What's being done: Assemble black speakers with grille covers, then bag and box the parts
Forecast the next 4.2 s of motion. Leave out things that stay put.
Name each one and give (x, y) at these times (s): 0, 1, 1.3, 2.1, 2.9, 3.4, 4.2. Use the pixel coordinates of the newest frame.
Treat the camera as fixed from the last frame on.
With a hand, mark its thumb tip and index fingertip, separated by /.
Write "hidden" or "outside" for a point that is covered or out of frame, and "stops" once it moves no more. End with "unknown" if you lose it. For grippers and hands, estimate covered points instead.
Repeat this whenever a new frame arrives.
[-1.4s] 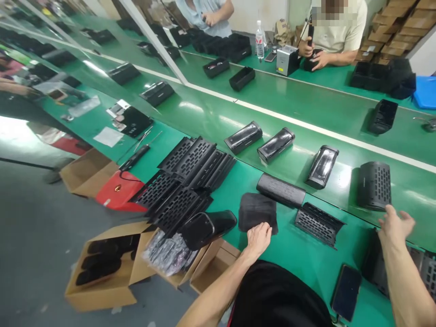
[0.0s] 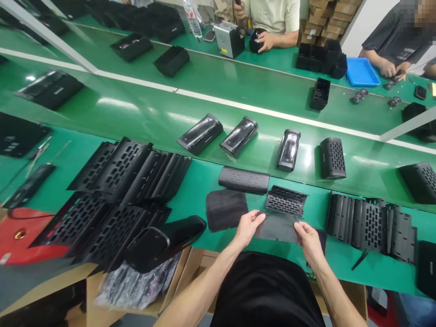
black perforated grille cover: (285, 202) (288, 204) (287, 214) (288, 229) (286, 231) (265, 222) (247, 201)
black mesh fabric sheet: (278, 227) (287, 207) (286, 215) (284, 226) (283, 229) (268, 224) (260, 204)
left hand: (266, 215)/(265, 217) (270, 204)/(267, 208) (269, 209)/(262, 216) (265, 226)/(256, 228) (257, 206)/(265, 223) (257, 199)/(280, 217) (235, 187)/(261, 189)
right hand: (294, 223)/(296, 229) (300, 204)/(303, 209) (303, 208)/(309, 213) (310, 222)/(311, 221) (311, 220)/(311, 219) (309, 160)/(309, 162) unknown

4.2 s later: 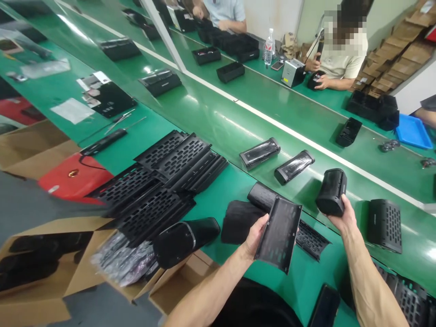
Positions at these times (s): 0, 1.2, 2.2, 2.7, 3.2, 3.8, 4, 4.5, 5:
black speaker body: hidden outside outside outside (377, 319) (338, 315) (330, 315) (314, 309) (300, 307)
black perforated grille cover: (279, 234) (306, 292) hidden hidden hidden hidden hidden hidden (292, 323)
left hand: (269, 213)/(292, 224) (312, 295)/(337, 260) (318, 298)/(329, 244) (308, 316)/(329, 218) (302, 279)/(317, 245) (292, 289)/(293, 236) (287, 285)/(289, 236) (282, 286)/(284, 242) (268, 283)/(273, 241)

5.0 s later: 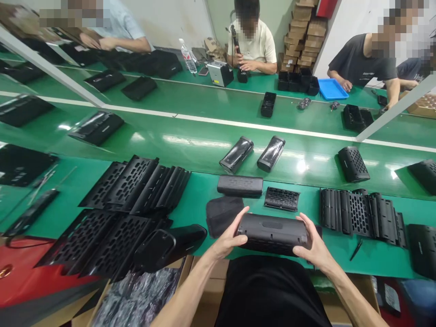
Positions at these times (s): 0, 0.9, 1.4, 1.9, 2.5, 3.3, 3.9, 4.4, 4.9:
black speaker body: (272, 234) (274, 232) (303, 169) (308, 162) (313, 154) stops
black perforated grille cover: (272, 249) (274, 231) (304, 168) (309, 160) (314, 152) stops
black perforated grille cover: (281, 199) (281, 199) (281, 199) (281, 199) (281, 199) (283, 198) (279, 217) stops
black mesh fabric sheet: hidden (224, 215) (224, 215) (224, 215) (273, 209) (283, 203) (280, 223) stops
left hand: (247, 235)/(249, 210) (247, 232)/(250, 215) (249, 211)/(249, 214) (243, 220)/(244, 224) (258, 217)/(259, 219) (258, 209)/(259, 210) (265, 217)/(265, 209) (268, 220)/(266, 207) (270, 224)/(267, 206)
right hand: (294, 246)/(297, 216) (296, 244)/(295, 220) (319, 182)/(320, 178) unknown

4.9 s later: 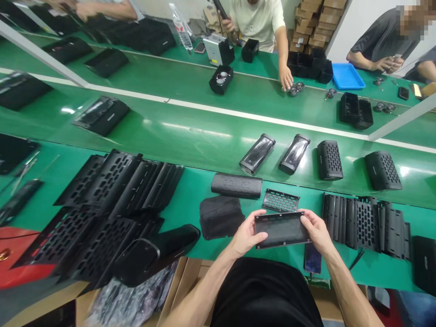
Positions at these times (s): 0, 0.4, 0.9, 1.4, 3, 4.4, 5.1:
black speaker body: (294, 153) (294, 153) (294, 153) (294, 153) hidden (318, 230) (307, 232)
black perforated grille cover: (282, 229) (282, 233) (278, 233) (273, 224) (255, 208) (266, 222) (265, 218)
black mesh fabric sheet: (282, 231) (283, 234) (280, 235) (274, 225) (258, 208) (269, 220) (269, 216)
left hand: (268, 235)/(266, 212) (261, 235)/(265, 216) (257, 213)/(274, 218) (261, 231)/(261, 217) (241, 193)/(270, 201) (261, 222)/(265, 212) (266, 223)/(263, 206)
right hand: (301, 216)/(297, 212) (305, 215)/(300, 210) (296, 209)/(292, 205) (292, 219)/(293, 202) unknown

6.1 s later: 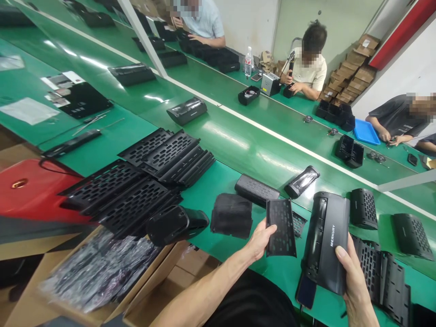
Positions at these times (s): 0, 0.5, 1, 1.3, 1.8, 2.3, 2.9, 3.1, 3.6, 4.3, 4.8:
black speaker body: (327, 242) (327, 241) (326, 243) (326, 242) (327, 242) (329, 245) (313, 238) (309, 231) (300, 232) (307, 218) (311, 229)
left hand: (281, 226)/(279, 220) (285, 227)/(281, 221) (283, 225)/(281, 221) (284, 226)/(282, 222) (277, 228)/(281, 220) (265, 211)/(281, 218) (275, 211)/(296, 214) (280, 212)/(298, 208) (285, 214)/(299, 204) (284, 204)/(284, 182) (277, 212)/(285, 179)
right hand: (337, 242)/(341, 226) (338, 243)/(340, 226) (338, 242)/(340, 227) (337, 243)/(341, 227) (337, 242)/(340, 228) (340, 247)/(341, 230) (314, 237)/(332, 212) (312, 230)/(326, 204) (304, 228)/(318, 200) (309, 239)/(334, 222) (327, 249)/(343, 220)

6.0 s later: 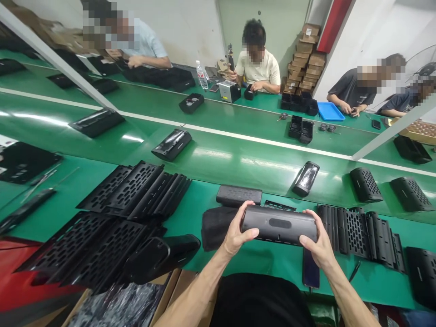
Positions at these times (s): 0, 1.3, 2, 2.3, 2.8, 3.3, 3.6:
black speaker body: (279, 226) (271, 208) (280, 162) (285, 166) stops
black perforated grille cover: hidden (272, 207) (281, 161) (286, 164) stops
black mesh fabric sheet: hidden hidden (222, 225) (222, 225) (236, 230) (277, 213) (275, 211)
left hand: (257, 229)/(254, 204) (254, 208)/(246, 185) (230, 210)/(231, 214) (241, 237)/(240, 241) (251, 240)/(252, 244) (241, 228)/(242, 233) (246, 225)/(246, 230)
right hand: (301, 235)/(305, 211) (295, 211)/(292, 201) (287, 169)/(290, 170) (289, 169)/(294, 171) (247, 231)/(250, 233) (290, 209)/(295, 209) (289, 208)/(293, 211)

